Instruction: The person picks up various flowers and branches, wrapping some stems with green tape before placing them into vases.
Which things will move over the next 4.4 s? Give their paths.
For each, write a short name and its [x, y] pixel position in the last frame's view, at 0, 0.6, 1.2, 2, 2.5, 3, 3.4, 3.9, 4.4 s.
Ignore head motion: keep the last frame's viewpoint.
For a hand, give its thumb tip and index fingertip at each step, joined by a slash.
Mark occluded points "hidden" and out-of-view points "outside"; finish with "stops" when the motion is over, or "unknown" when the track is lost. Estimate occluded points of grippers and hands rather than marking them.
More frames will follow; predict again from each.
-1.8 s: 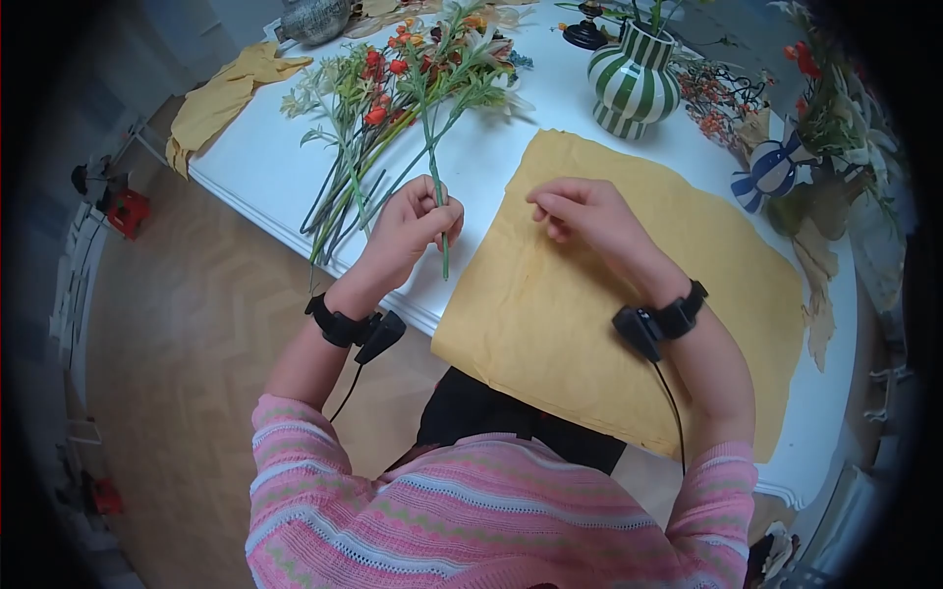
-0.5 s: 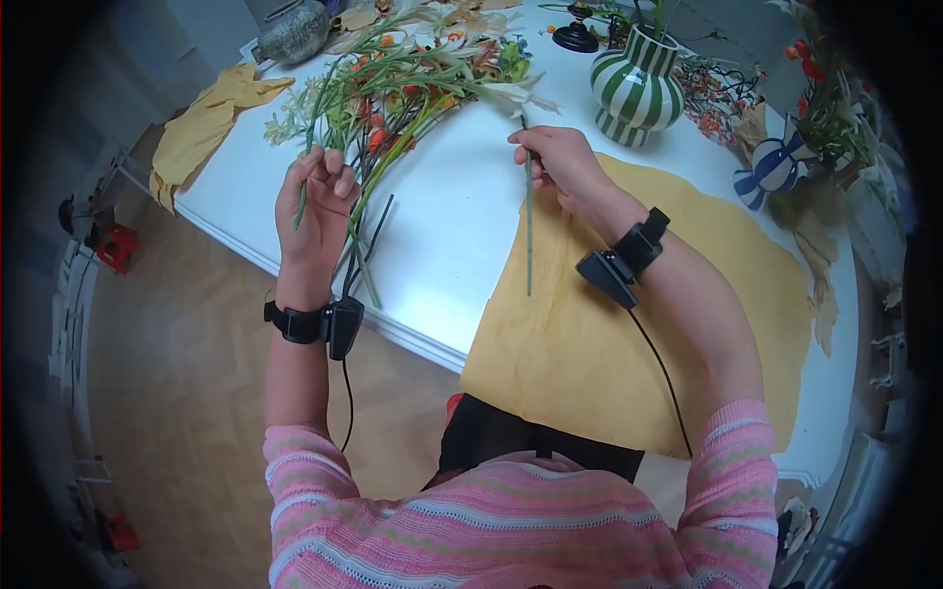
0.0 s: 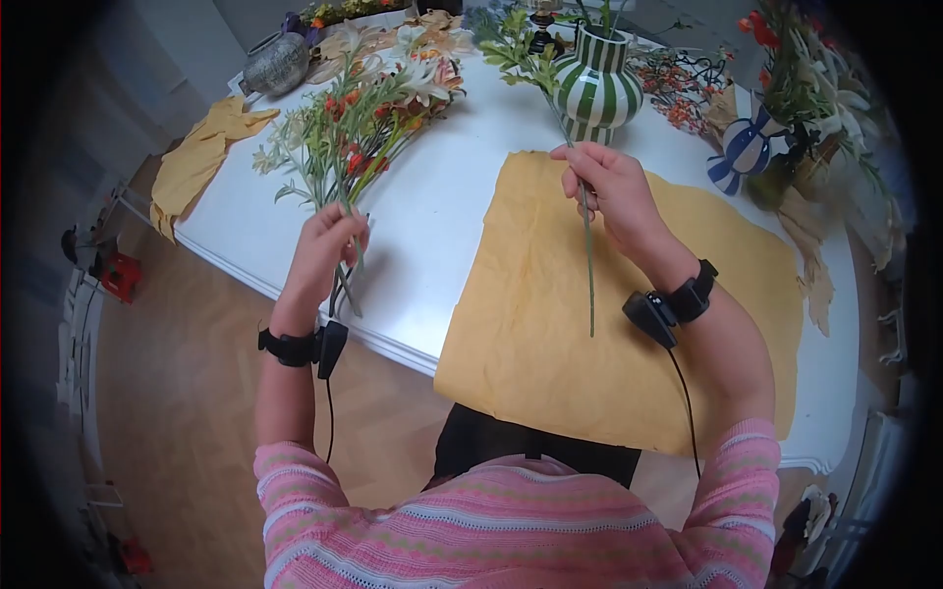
blue flower stem with green leaves: [557, 97] [557, 100] [565, 118] [578, 101] [569, 55] outside outside outside outside
white lily branch: [342, 147] [389, 148] stops
left hand: [358, 212]/[357, 226] [471, 223]/[458, 224] [575, 175]/[589, 170] [597, 205]/[599, 186] [596, 148]/[595, 133] outside outside outside [606, 5]/[598, 8]
right hand: [573, 154]/[554, 161] [631, 221]/[601, 241] [628, 249]/[605, 276] [615, 256]/[589, 272] [621, 222]/[598, 229] [638, 206]/[622, 202] [632, 210]/[617, 210] [629, 212]/[613, 214] unknown

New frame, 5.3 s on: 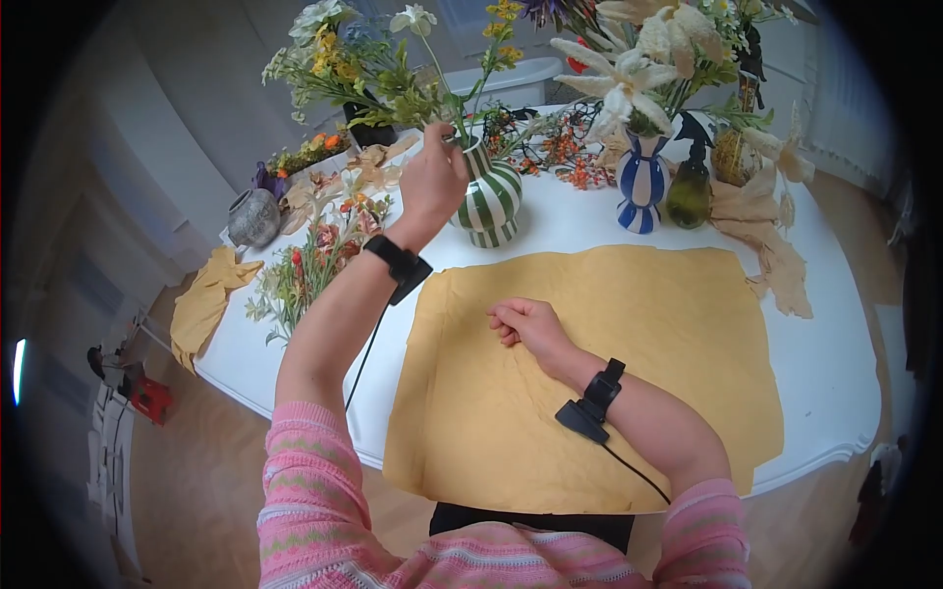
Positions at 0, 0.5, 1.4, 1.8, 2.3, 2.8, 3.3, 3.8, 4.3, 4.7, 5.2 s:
white lily branch: [336, 258] [336, 258] [269, 338] [253, 319] [249, 292] [261, 314] [339, 316] [339, 315] [323, 314] [314, 317] [296, 325]
left hand: [456, 151]/[447, 130] [370, 289]/[367, 278] [295, 343]/[305, 346] [292, 329]/[303, 319] [277, 290]/[288, 283] [326, 304]/[334, 295] [422, 332]/[430, 330] [395, 312]/[409, 296] [382, 318]/[394, 291] [380, 321]/[389, 290] [379, 326]/[375, 293]
right hand: [498, 310]/[489, 318] [499, 311]/[489, 318] [493, 314]/[486, 321] [493, 315]/[486, 321] [494, 316]/[485, 321] [494, 316]/[486, 322] [455, 363]/[454, 367] [453, 385]/[454, 382] stops

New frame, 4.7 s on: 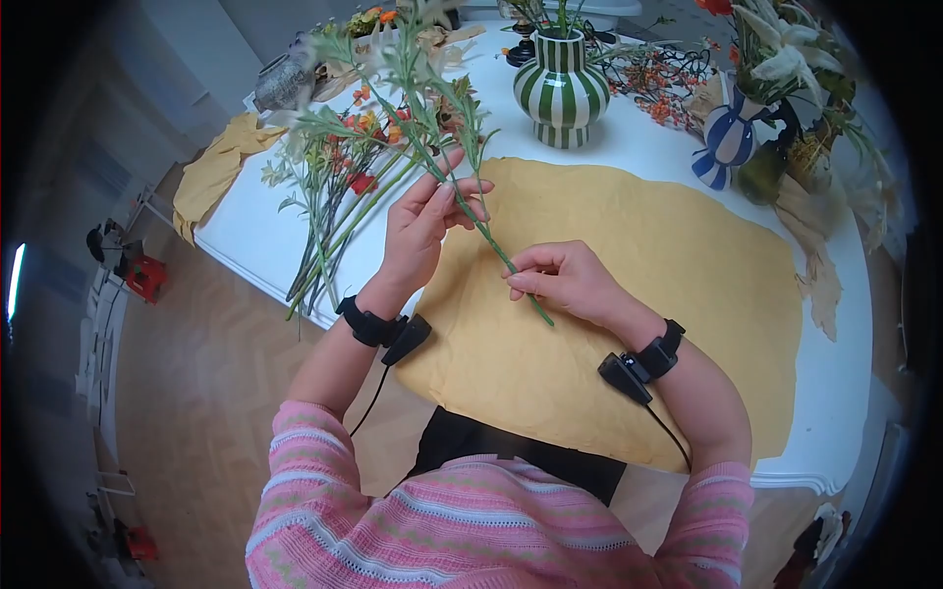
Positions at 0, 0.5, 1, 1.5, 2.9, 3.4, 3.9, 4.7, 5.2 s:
white lily branch: [421, 130] [398, 135] [364, 138] [374, 135] [358, 135] [389, 102] [380, 8] outside outside
left hand: [446, 188]/[459, 156] [446, 193]/[445, 154] [459, 186]/[443, 156] [413, 166]/[431, 157] [452, 146]/[444, 138] [475, 126]/[471, 120] [470, 19]/[457, 27] outside outside
right hand: [515, 280]/[510, 283] [518, 276]/[508, 276] [522, 260]/[517, 263] [534, 245]/[526, 265] [528, 257]/[524, 277] [533, 251]/[528, 269] [556, 233]/[547, 237] [553, 240]/[545, 245] [550, 244]/[542, 246]

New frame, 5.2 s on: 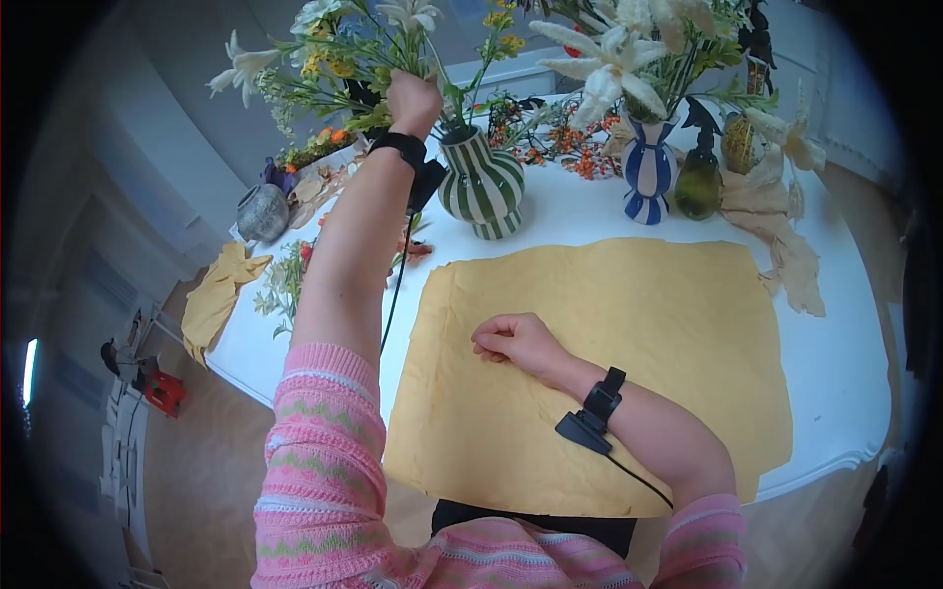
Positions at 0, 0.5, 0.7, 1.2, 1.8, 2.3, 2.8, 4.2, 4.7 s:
white lily branch: [404, 59] [439, 53] [443, 52] [444, 55] [462, 83] stops
left hand: [433, 76]/[407, 80] [458, 79]/[417, 63] [446, 86]/[431, 74] [465, 103]/[435, 90] [500, 219]/[458, 165] [485, 289]/[455, 272] [489, 291]/[467, 277] [445, 270]/[435, 253] [315, 251]/[309, 245]
right hand: [480, 340]/[475, 342] [481, 339]/[476, 343] [481, 340]/[476, 344] [481, 340]/[476, 345] [481, 341]/[476, 346] [484, 335]/[478, 339] [489, 326]/[482, 330] [492, 314]/[483, 315] [495, 310]/[488, 313]

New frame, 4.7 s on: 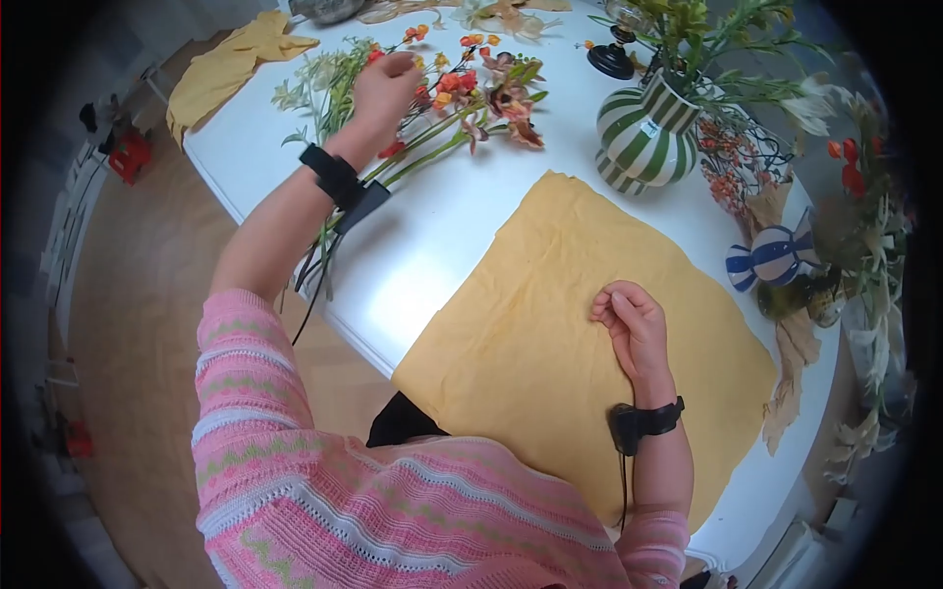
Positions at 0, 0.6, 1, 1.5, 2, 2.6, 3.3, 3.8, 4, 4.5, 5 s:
pale branched stem with small cream flowers: [317, 118] [332, 147] [336, 143] [329, 128] [513, 154] [567, 202] [561, 175] [565, 172] [568, 176] [572, 187] [585, 137]
left hand: [421, 73]/[413, 59] [336, 159]/[328, 167] [342, 160]/[333, 167] [323, 119]/[325, 127] [501, 143]/[506, 144] [587, 249]/[597, 223] [607, 266]/[608, 242] [612, 259]/[601, 239] [607, 252]/[595, 225] [586, 226]/[589, 207] [610, 169]/[613, 149]
right hand: [617, 297]/[606, 291] [617, 295]/[606, 289] [617, 298]/[605, 290] [618, 299]/[605, 291] [621, 300]/[606, 293] [623, 359]/[615, 351] [628, 343]/[617, 336] [640, 339]/[623, 334] [646, 340]/[628, 337] [645, 348]/[625, 354] [677, 325]/[645, 326]

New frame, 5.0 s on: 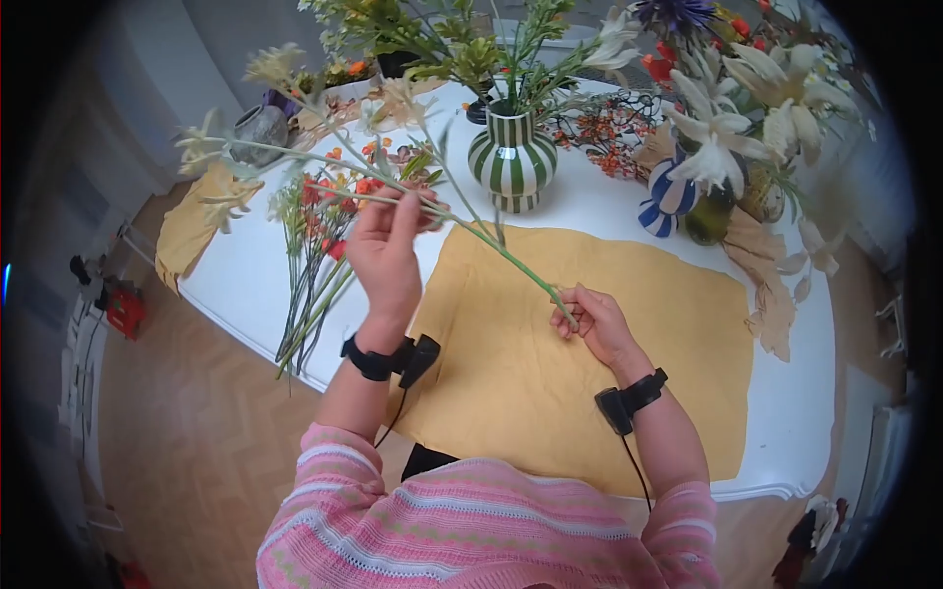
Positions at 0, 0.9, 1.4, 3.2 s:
pale branched stem with small cream flowers: [405, 188] outside [477, 2] [485, 11]
left hand: [408, 199]/[411, 187] outside [490, 17]/[483, 18] [487, 21]/[480, 21]

